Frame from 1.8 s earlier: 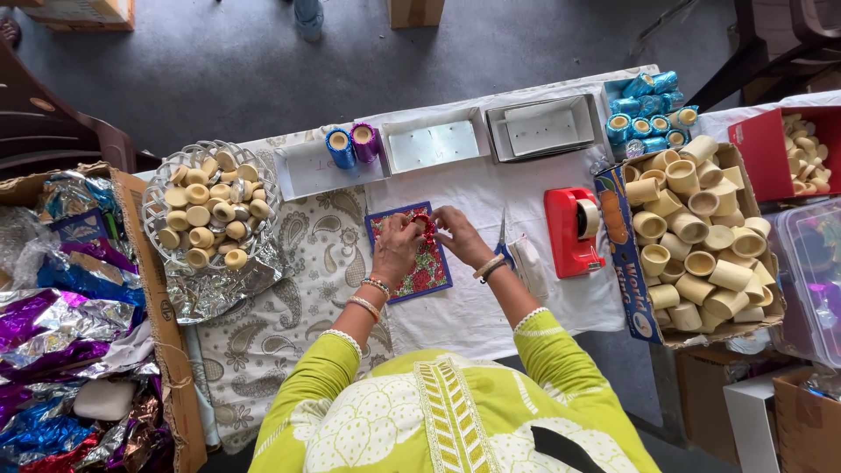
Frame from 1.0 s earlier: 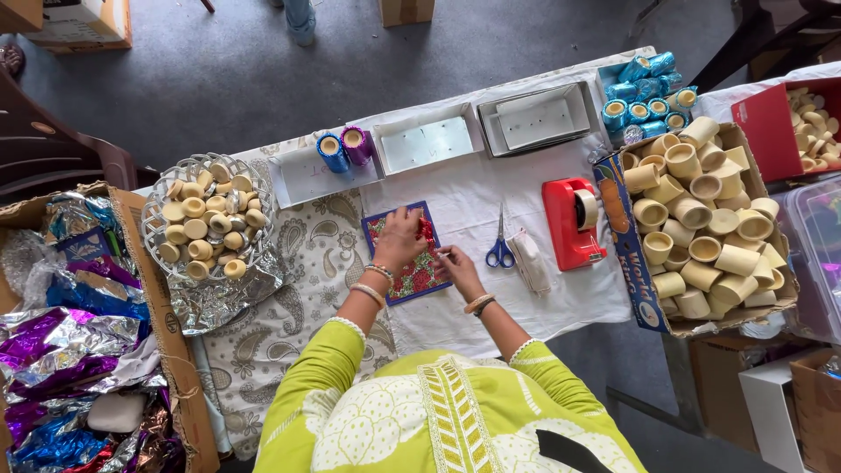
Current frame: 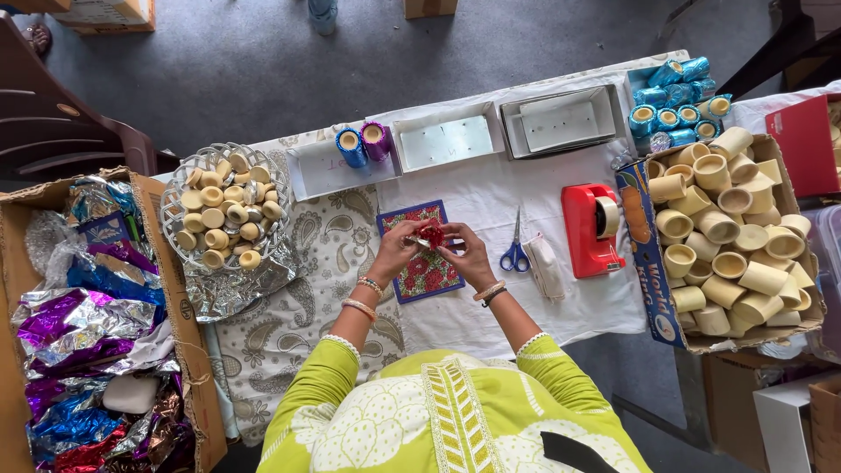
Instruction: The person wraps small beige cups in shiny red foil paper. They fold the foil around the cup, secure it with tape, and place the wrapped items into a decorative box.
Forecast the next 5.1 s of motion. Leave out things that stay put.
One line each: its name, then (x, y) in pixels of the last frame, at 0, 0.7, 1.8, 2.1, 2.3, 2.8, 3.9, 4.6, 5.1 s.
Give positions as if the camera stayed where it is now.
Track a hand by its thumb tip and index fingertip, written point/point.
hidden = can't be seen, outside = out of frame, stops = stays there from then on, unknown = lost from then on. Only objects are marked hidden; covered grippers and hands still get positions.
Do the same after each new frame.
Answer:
left hand: (424, 244)/(429, 220) (429, 242)/(432, 223) (430, 242)/(431, 233) (429, 244)/(431, 236) (430, 245)/(432, 237) (428, 244)/(433, 231) stops
right hand: (438, 248)/(442, 227) (438, 236)/(442, 228) (438, 243)/(439, 236) (436, 244)/(438, 236) (436, 242)/(436, 232) (441, 255)/(437, 236) (618, 249)/(624, 247) (626, 263)/(637, 257) (621, 267)/(629, 268)

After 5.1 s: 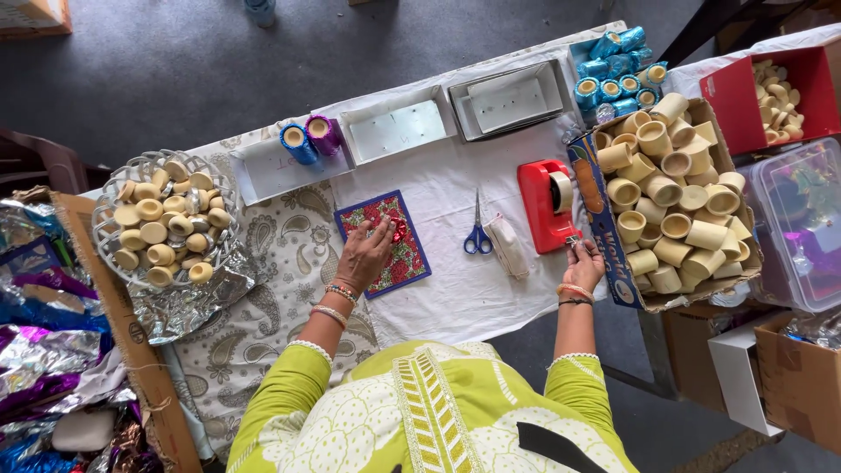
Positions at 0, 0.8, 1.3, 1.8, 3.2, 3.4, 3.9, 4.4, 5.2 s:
cup wrapped in red foil: (396, 231) (395, 228) (391, 229) (395, 226) (391, 235) (379, 233) (383, 233) stops
piece of clear tape: (573, 240) (520, 256) (393, 222) hidden hidden hidden hidden hidden hidden
left hand: (388, 244)/(392, 222) (388, 242)/(390, 222) (387, 244)/(388, 228) (388, 245)/(387, 233) (356, 250)/(367, 239) (343, 265)/(352, 255) (279, 291)/(283, 283) (169, 276)/(156, 274) (183, 259)/(159, 252)
right hand: (579, 240)/(587, 240) (520, 255)/(523, 252) (397, 221)/(400, 220) (393, 228)/(398, 211) (376, 255)/(378, 220) (372, 253)/(371, 220) (373, 253)/(374, 220) (382, 259)/(384, 216) (452, 252)/(460, 233)

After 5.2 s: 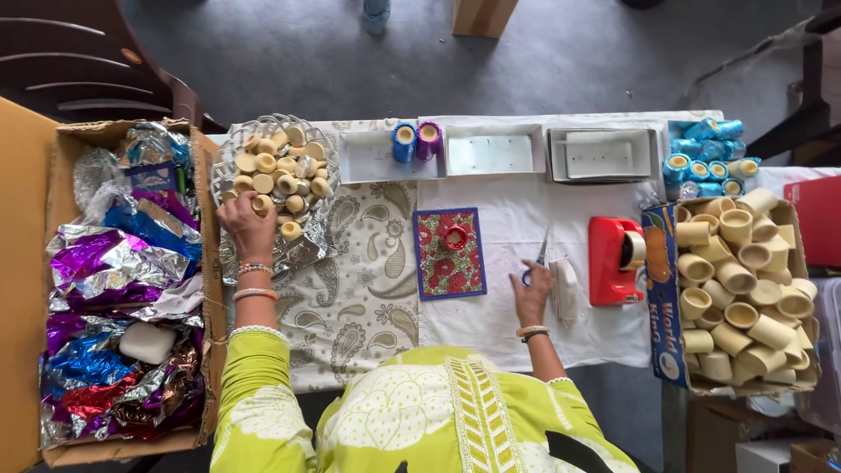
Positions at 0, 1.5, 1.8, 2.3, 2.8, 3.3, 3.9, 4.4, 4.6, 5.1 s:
small round beige lid: (260, 205) (463, 234) (465, 236) (468, 232) (417, 227) (365, 222) (255, 228) hidden hidden hidden
left hand: (272, 207)/(255, 195) (453, 244)/(463, 237) (454, 244)/(464, 238) (465, 249)/(466, 236) (467, 251)/(470, 241) (377, 224)/(363, 210) (295, 238)/(277, 232) (281, 217)/(269, 208) (259, 190)/(253, 181) (258, 170)/(244, 171)
right hand: (510, 276)/(523, 260) (530, 281)/(543, 266) (528, 280)/(542, 265) (460, 265)/(472, 230) (456, 258)/(463, 237) (449, 259)/(458, 231) stops

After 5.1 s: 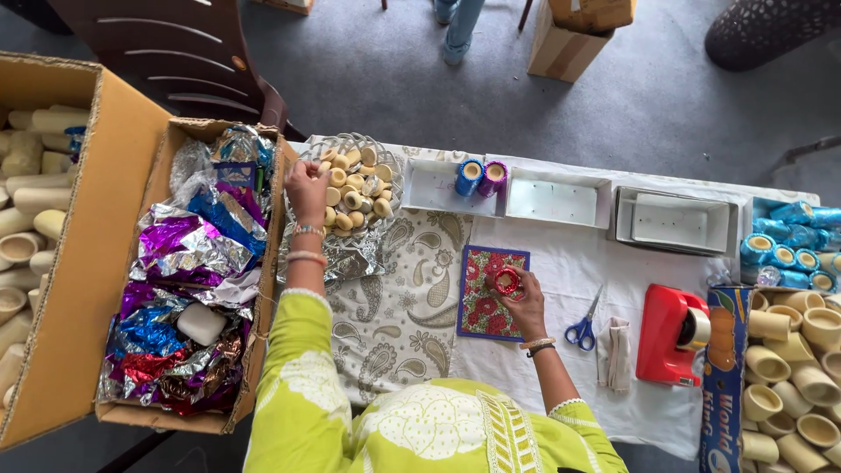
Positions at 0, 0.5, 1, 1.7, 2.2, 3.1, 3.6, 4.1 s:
small round beige lid: hidden hidden hidden hidden (373, 185) (503, 276) stops
left hand: (330, 172)/(318, 171) (377, 172)/(364, 170) (367, 170)/(370, 162) (369, 188)/(370, 178) (387, 197)/(383, 181) (497, 288)/(505, 276) (491, 284)/(500, 275) (493, 296)/(495, 257)
right hand: (492, 292)/(507, 265) (490, 292)/(507, 265) (488, 293)/(505, 265) (488, 294)/(505, 266) (488, 294)/(505, 266) (505, 293)/(508, 260) (502, 279)/(504, 264) (514, 276)/(512, 265)

